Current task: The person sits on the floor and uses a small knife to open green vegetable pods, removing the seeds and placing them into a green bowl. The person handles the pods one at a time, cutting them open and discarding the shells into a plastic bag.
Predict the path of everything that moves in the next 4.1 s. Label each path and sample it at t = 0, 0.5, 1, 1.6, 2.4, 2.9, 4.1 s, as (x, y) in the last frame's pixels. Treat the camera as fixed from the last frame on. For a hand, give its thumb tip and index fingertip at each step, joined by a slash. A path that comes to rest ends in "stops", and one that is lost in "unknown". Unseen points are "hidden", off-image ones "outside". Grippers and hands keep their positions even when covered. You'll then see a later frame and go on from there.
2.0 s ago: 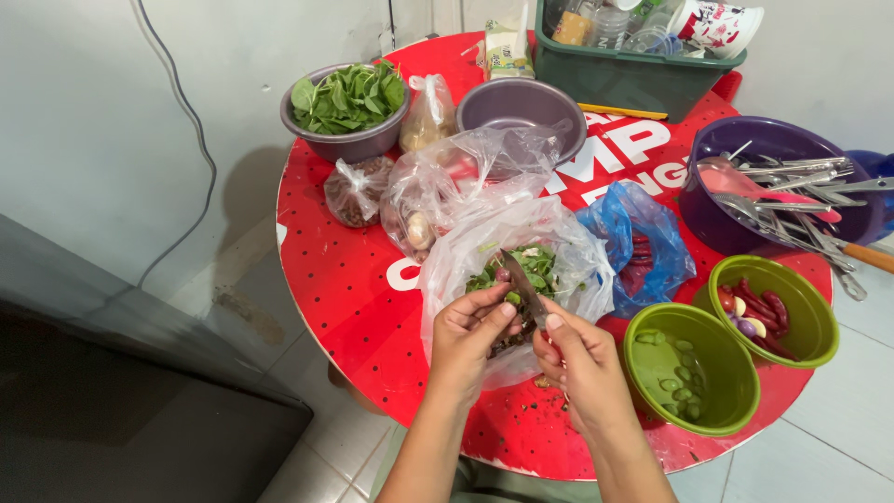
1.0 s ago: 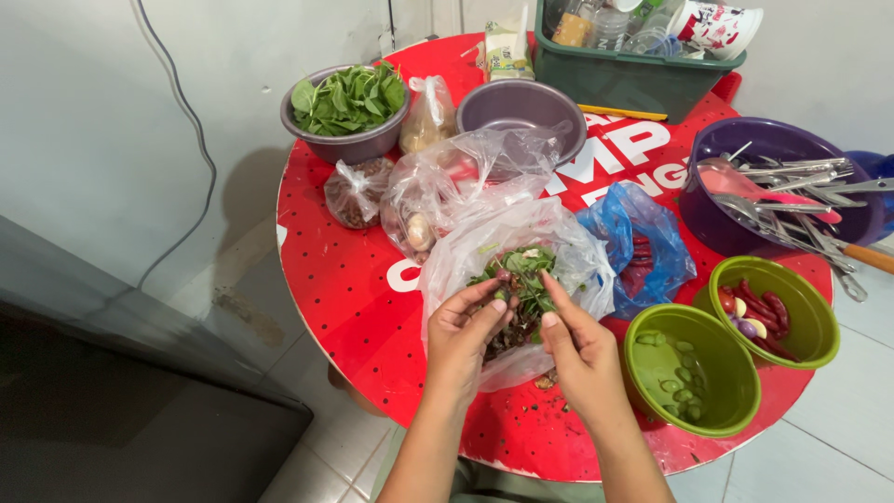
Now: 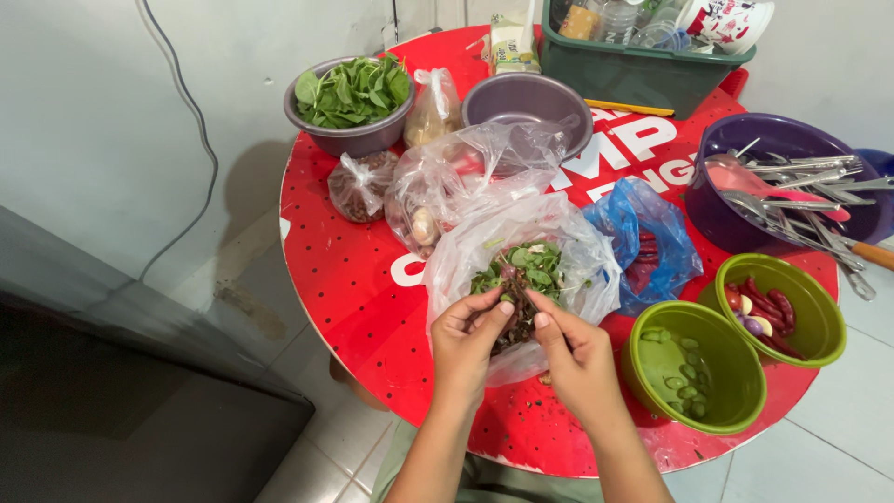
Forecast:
small knife: (525, 305) (525, 302) (512, 308) (533, 297) (506, 308) (519, 304) (513, 303)
right hand: (538, 320)/(531, 295) (536, 324)/(529, 286) (528, 329)/(518, 296) (544, 314)/(536, 288) (523, 331)/(512, 291) (531, 322)/(521, 290) (529, 328)/(524, 293)

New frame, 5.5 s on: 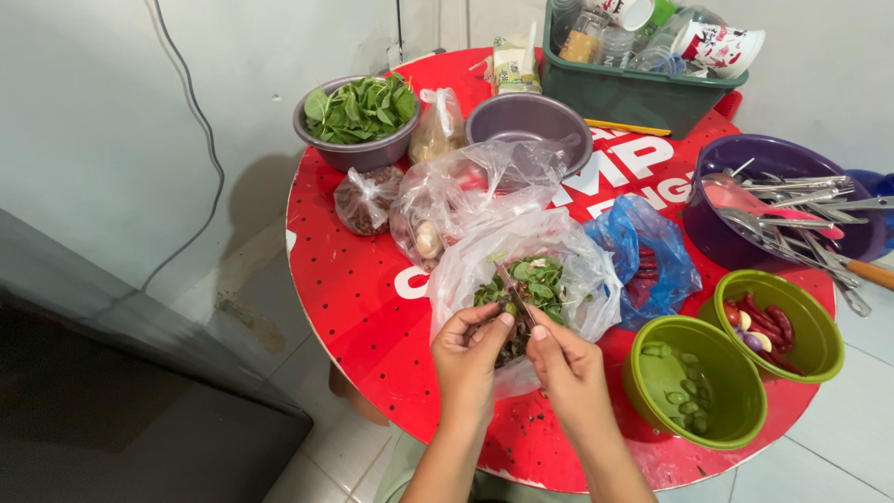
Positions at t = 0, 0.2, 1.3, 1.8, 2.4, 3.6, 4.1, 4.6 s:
right hand: (536, 329)/(522, 302) (535, 335)/(524, 303) (548, 331)/(536, 311) (536, 334)/(528, 300) (527, 343)/(518, 306) (539, 341)/(529, 306) (529, 346)/(520, 305) (536, 336)/(522, 306)

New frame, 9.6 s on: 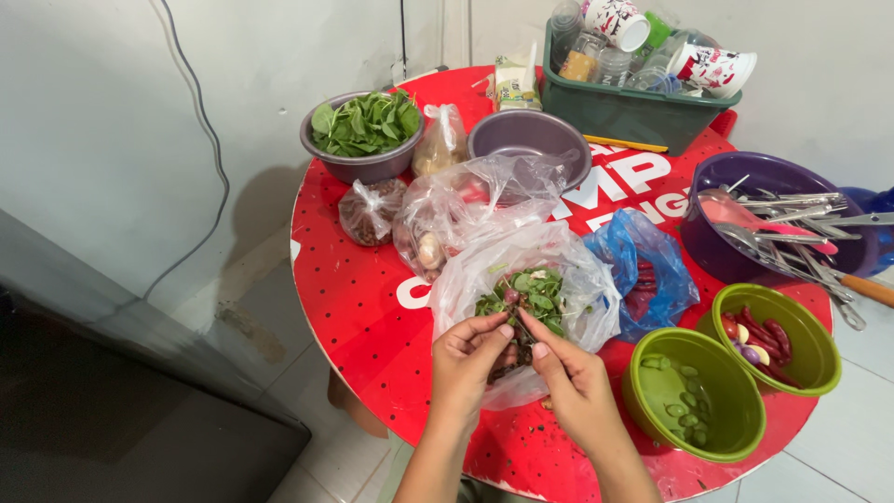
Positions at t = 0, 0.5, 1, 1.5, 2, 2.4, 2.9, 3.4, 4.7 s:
small knife: (525, 326) (530, 319) (522, 324) (538, 313) (524, 322) (526, 321) (523, 322) (529, 323) (530, 320)
right hand: (535, 348)/(522, 313) (545, 343)/(530, 315) (535, 346)/(523, 317) (560, 338)/(531, 317) (538, 345)/(531, 318) (540, 344)/(531, 317) (538, 347)/(529, 317) (541, 348)/(531, 312) (543, 341)/(534, 311)

